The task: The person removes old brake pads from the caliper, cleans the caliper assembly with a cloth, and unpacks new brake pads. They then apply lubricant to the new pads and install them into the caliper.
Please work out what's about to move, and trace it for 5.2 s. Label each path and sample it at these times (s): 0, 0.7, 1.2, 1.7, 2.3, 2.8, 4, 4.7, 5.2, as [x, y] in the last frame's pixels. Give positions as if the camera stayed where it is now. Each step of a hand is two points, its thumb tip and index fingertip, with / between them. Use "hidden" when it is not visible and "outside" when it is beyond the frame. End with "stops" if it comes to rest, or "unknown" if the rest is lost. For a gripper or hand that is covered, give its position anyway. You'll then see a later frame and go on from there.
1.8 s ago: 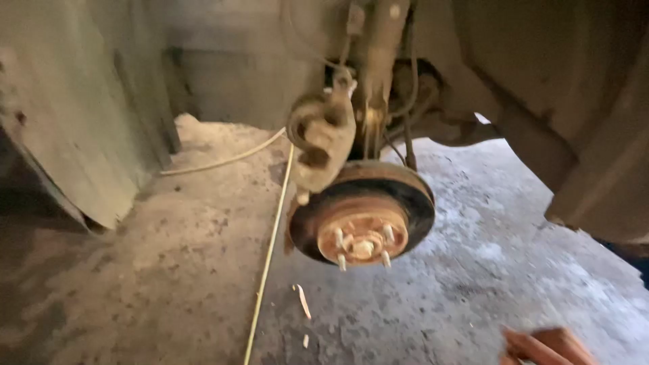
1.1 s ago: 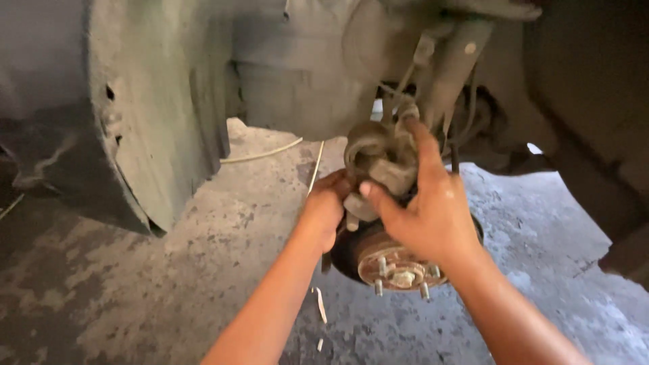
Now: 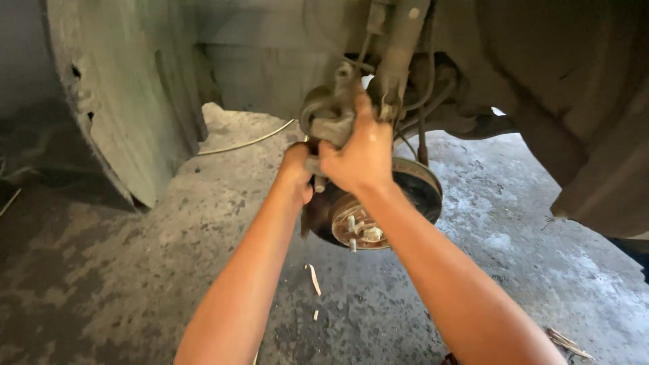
metal brake caliper: [330, 117] [321, 100] [317, 105] [276, 153] [289, 180] [301, 190] [296, 185] [294, 178] [309, 166]
left hand: [314, 137]/[329, 139] [303, 106]/[324, 116] [327, 90]/[304, 78] [259, 144]/[274, 139] [275, 170]/[300, 177] [283, 190]/[314, 195] [292, 211]/[295, 212] [320, 173]/[324, 190] [319, 169]/[329, 179]
right hand: [326, 139]/[354, 87] [321, 112]/[349, 80] [317, 112]/[336, 71] [356, 117]/[358, 88] [502, 278]/[512, 250] [478, 282]/[475, 265] [388, 203]/[403, 169] [373, 175]/[375, 169] [366, 174]/[364, 167]

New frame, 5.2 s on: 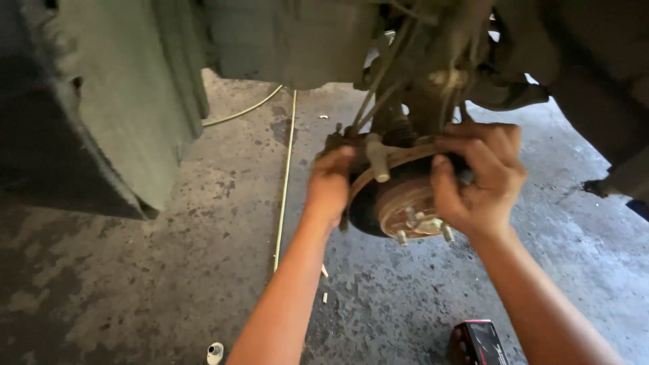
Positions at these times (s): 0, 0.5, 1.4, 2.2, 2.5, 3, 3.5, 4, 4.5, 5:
metal brake caliper: [340, 145] [343, 149] [343, 161] [342, 173] [342, 173] hidden hidden hidden hidden hidden
worn dark brake pad: hidden hidden hidden [353, 115] [269, 219] [356, 356] outside outside stops
black and red cardboard box: [478, 343] [478, 343] [478, 343] [478, 343] [478, 343] [478, 343] [482, 335] [429, 338] stops
left hand: [351, 148]/[362, 159] [342, 150]/[352, 164] [343, 191]/[356, 153] [341, 138]/[337, 112] [263, 223]/[257, 215] [346, 352]/[345, 347] outside [414, 353]/[403, 331] [411, 344]/[396, 323] [399, 327]/[386, 321]
right hand: [442, 156]/[436, 146] [449, 153]/[442, 146] [455, 153]/[449, 147] [455, 156]/[449, 149] [464, 156]/[457, 146] [575, 282]/[561, 272] [469, 354]/[492, 332] outside/[437, 337] [428, 352]/[435, 339] [429, 355]/[438, 332]

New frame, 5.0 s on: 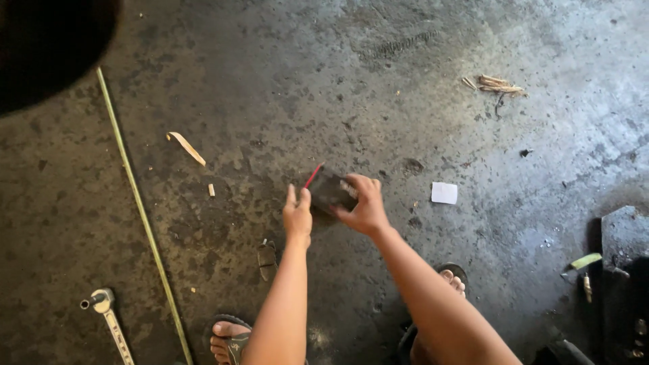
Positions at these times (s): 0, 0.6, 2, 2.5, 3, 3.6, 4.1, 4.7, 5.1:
black and red cardboard box: [330, 191] [325, 187] [315, 204] [323, 190] [318, 202] [327, 204] [343, 221] [361, 215] [361, 215]
brown wrapping paper: hidden hidden hidden hidden [331, 185] [334, 186] [335, 183] [352, 180] [334, 183]
left hand: [306, 187]/[294, 183] [314, 181]/[302, 172] [304, 195]/[297, 180] [320, 189]/[300, 169] [286, 203]/[287, 202] [307, 231]/[302, 220] [345, 212]/[323, 162] [349, 199]/[346, 164] [331, 191]/[322, 158]
right hand: [341, 207]/[348, 176] [333, 225]/[328, 205] [330, 198]/[329, 192] [331, 183]/[335, 188] [344, 177]/[339, 171] [349, 180]/[348, 180] [345, 142]/[346, 147] [381, 132]/[383, 146] [338, 170]/[331, 167]

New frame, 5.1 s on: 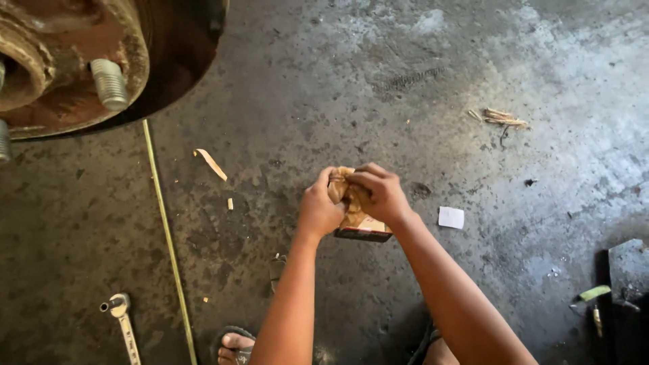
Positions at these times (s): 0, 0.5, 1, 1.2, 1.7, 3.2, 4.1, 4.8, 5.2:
brown wrapping paper: [348, 196] [360, 194] [347, 188] [345, 189] [347, 184] [350, 192] [414, 162] [290, 171] [201, 209]
new gray brake pads: [343, 193] [354, 189] [335, 192] [330, 193] [337, 188] [303, 217] [309, 220] [299, 229] [299, 229]
left hand: [344, 203]/[337, 172] [352, 202]/[343, 162] [343, 189]/[334, 174] [323, 173]/[319, 174] [328, 180]/[343, 175] [311, 215]/[304, 197] [314, 221]/[302, 218] [236, 181]/[256, 166] [197, 196]/[201, 184]
right hand: [352, 184]/[345, 181] [365, 166]/[367, 165] [394, 197]/[393, 190] [379, 175]/[380, 181] [358, 166]/[362, 175] [363, 148]/[361, 163] [421, 134]/[424, 137] [294, 133]/[292, 146] [165, 223]/[180, 202]

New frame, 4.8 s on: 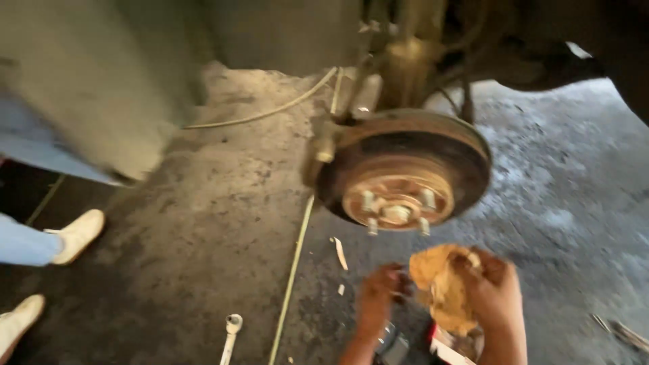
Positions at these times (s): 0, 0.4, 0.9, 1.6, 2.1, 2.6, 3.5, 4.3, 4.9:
metal brake caliper: [316, 154] [316, 154] [316, 154] [316, 154] [316, 154] [316, 154] [311, 119] [293, 120] [270, 99]
brown wrapping paper: [446, 284] [375, 281] [330, 249] [314, 162] [345, 129] [292, 188] [285, 159] [283, 187] [278, 163]
left hand: [395, 275]/[406, 271] [370, 273]/[371, 266] [307, 246]/[320, 233] [316, 157]/[332, 147] [337, 111]/[354, 99] [301, 149]/[298, 140] [280, 147]/[301, 149] [301, 123]/[312, 127] [283, 113]/[298, 117]
right hand: [455, 263]/[450, 270] [358, 279]/[361, 271] [306, 300]/[311, 249] [409, 203]/[409, 190] [393, 89]/[390, 81] [386, 85]/[384, 74] [260, 201]/[282, 158] [300, 190]/[300, 192] [298, 116]/[301, 127]

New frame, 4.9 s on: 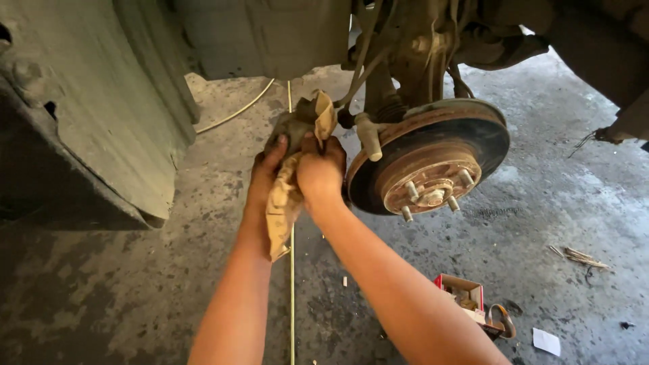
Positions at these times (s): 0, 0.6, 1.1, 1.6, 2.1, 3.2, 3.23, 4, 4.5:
metal brake caliper: [296, 127] [303, 131] [293, 128] [301, 120] [296, 126] [313, 131] [314, 128] [299, 108] [321, 105]
brown wrapping paper: [292, 185] [288, 182] [282, 179] [283, 177] [292, 195] [355, 289] [360, 290] [373, 287] [371, 279]
left hand: [289, 134]/[295, 133] [287, 127]/[311, 133] [286, 148]/[286, 141] [290, 137]/[282, 142] [293, 133]/[271, 145] [285, 152]/[299, 157] [282, 150]/[300, 155] [281, 119]/[277, 116] [321, 140]/[324, 146]
right hand: [306, 135]/[307, 144] [317, 136]/[306, 138] [310, 135]/[309, 148] [314, 131]/[307, 147] [306, 154]/[305, 169] [345, 266]/[355, 271] [348, 266]/[363, 273] [361, 275]/[388, 281] [363, 274]/[382, 279]

